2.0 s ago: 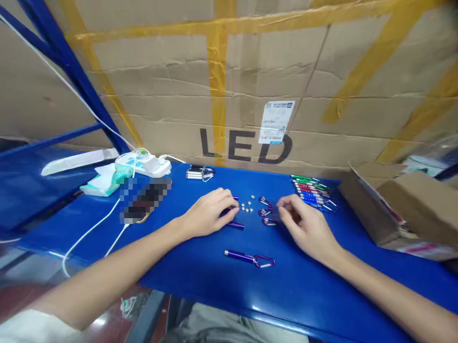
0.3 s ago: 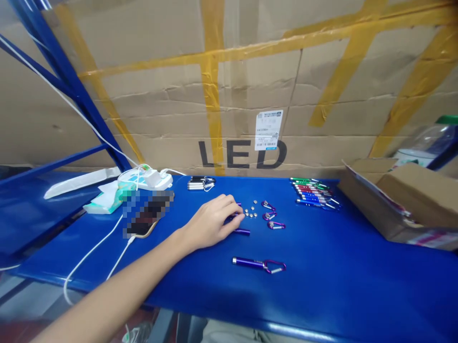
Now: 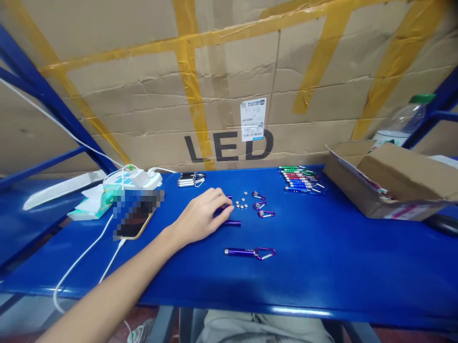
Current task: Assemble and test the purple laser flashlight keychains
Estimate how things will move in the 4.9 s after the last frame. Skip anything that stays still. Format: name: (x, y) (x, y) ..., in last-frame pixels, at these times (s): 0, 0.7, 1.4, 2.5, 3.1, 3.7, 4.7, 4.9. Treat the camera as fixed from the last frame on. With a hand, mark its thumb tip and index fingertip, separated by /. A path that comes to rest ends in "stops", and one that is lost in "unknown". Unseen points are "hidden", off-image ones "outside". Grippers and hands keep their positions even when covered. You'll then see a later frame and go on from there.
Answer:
purple flashlight barrel: (231, 223) (229, 220) (229, 214) (234, 215) (234, 217) hidden (234, 217) (232, 211)
left hand: (232, 208)/(232, 207) (235, 225)/(233, 220) (239, 219)/(241, 216) (242, 220)/(246, 212) (242, 222)/(247, 214) (241, 219)/(241, 216) (242, 220)/(242, 214) (239, 214)/(240, 208)

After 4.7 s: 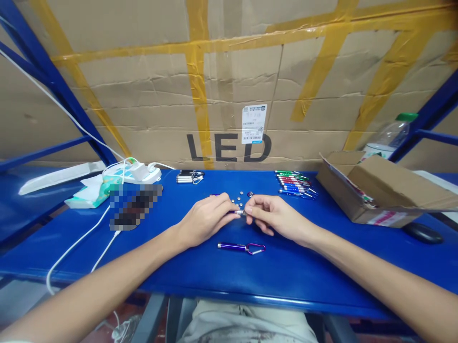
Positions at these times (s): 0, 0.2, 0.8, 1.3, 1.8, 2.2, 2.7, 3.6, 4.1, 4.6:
purple end cap with carabiner: (259, 212) (259, 212) (254, 206) (245, 206) stops
right hand: (243, 206)/(248, 214) (255, 205)/(258, 207) (257, 203)/(255, 206) (248, 207)/(242, 211) (245, 211)/(238, 211) (248, 213)/(239, 206) (250, 213)/(237, 207) (244, 215)/(241, 221) (245, 216)/(235, 211) (246, 216)/(235, 211)

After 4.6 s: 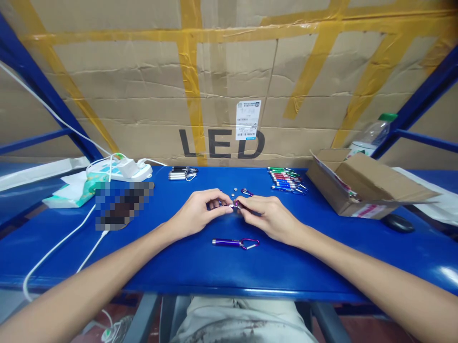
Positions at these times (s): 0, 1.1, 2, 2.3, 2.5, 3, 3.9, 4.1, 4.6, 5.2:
purple flashlight barrel: (223, 206) (224, 226) stops
purple flashlight barrel: hidden (214, 200) (217, 199) (220, 202) (221, 203) (224, 204) (220, 197) (221, 199) (219, 196) (222, 201)
purple end cap with carabiner: (238, 205) (246, 225) stops
left hand: (233, 210)/(232, 207) (219, 202)/(219, 198) (226, 202)/(228, 199) (229, 205)/(230, 201) (231, 207)/(232, 203) (233, 210)/(234, 205) (228, 200)/(229, 196) (229, 202)/(230, 198) (226, 197)/(227, 195) (230, 204)/(232, 199)
right hand: (240, 212)/(230, 207) (241, 205)/(226, 200) (237, 208)/(234, 208) (242, 200)/(239, 201) (240, 203)/(239, 203) (241, 203)/(237, 204) (241, 198)/(240, 198) (242, 197)/(245, 196) (242, 201)/(241, 195) (240, 204)/(241, 199)

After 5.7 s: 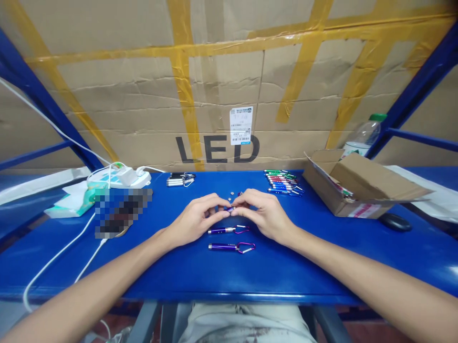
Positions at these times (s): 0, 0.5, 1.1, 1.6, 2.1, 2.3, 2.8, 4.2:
purple flashlight barrel: (220, 210) (218, 205) (212, 198) (213, 202) (217, 205) (220, 206) (220, 210) (216, 203)
left hand: (228, 213)/(232, 208) (227, 207)/(227, 202) (220, 200)/(220, 197) (222, 202)/(222, 199) (225, 207)/(227, 203) (229, 211)/(231, 206) (230, 213)/(232, 209) (224, 208)/(224, 203)
right hand: (232, 209)/(232, 210) (234, 211)/(223, 200) (236, 212)/(229, 212) (236, 212)/(235, 215) (235, 206)/(237, 207) (232, 207)/(235, 206) (232, 211)/(232, 212) (239, 202)/(238, 205)

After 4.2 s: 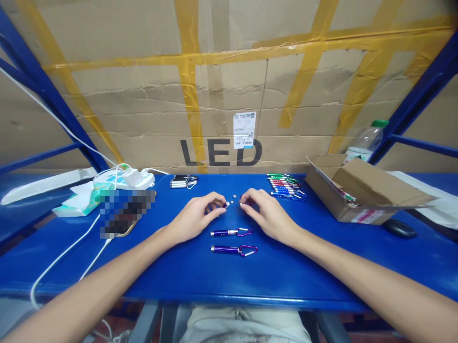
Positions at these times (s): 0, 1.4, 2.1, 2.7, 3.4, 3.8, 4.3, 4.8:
purple flashlight barrel: (219, 205) (222, 211) (227, 215) (225, 214) (225, 212) (222, 208) stops
left hand: (227, 210)/(227, 205) (228, 215)/(232, 210) (230, 216)/(233, 217) (228, 217)/(230, 213) (230, 215)/(231, 213) (229, 208)/(230, 213) stops
right hand: (242, 205)/(241, 207) (242, 209)/(238, 211) (242, 216)/(231, 217) (233, 214)/(238, 213) (238, 205)/(242, 217) (248, 210)/(249, 217) (243, 217)/(244, 219) (245, 223)/(246, 221)

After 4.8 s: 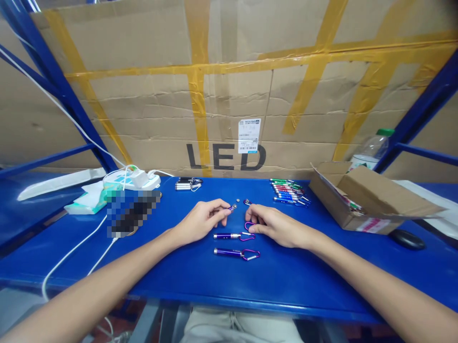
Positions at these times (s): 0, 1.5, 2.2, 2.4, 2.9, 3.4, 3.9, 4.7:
purple flashlight barrel: (225, 210) (229, 215) (230, 217) (229, 217) (229, 216) (230, 218) (230, 220) (225, 212)
purple end cap with carabiner: (249, 224) (245, 209) (242, 212) stops
left hand: (232, 210)/(232, 213) (234, 215)/(238, 216) (235, 218)/(238, 219) (235, 217)/(237, 220) (235, 216)/(237, 222) (237, 218)/(238, 224) (238, 219)/(238, 226) (233, 213)/(234, 214)
right hand: (249, 227)/(250, 225) (243, 211)/(248, 217) (242, 214)/(246, 226) (242, 214)/(247, 227) (243, 212)/(250, 228) (243, 213)/(251, 230) (245, 218)/(250, 233) (247, 207)/(256, 225)

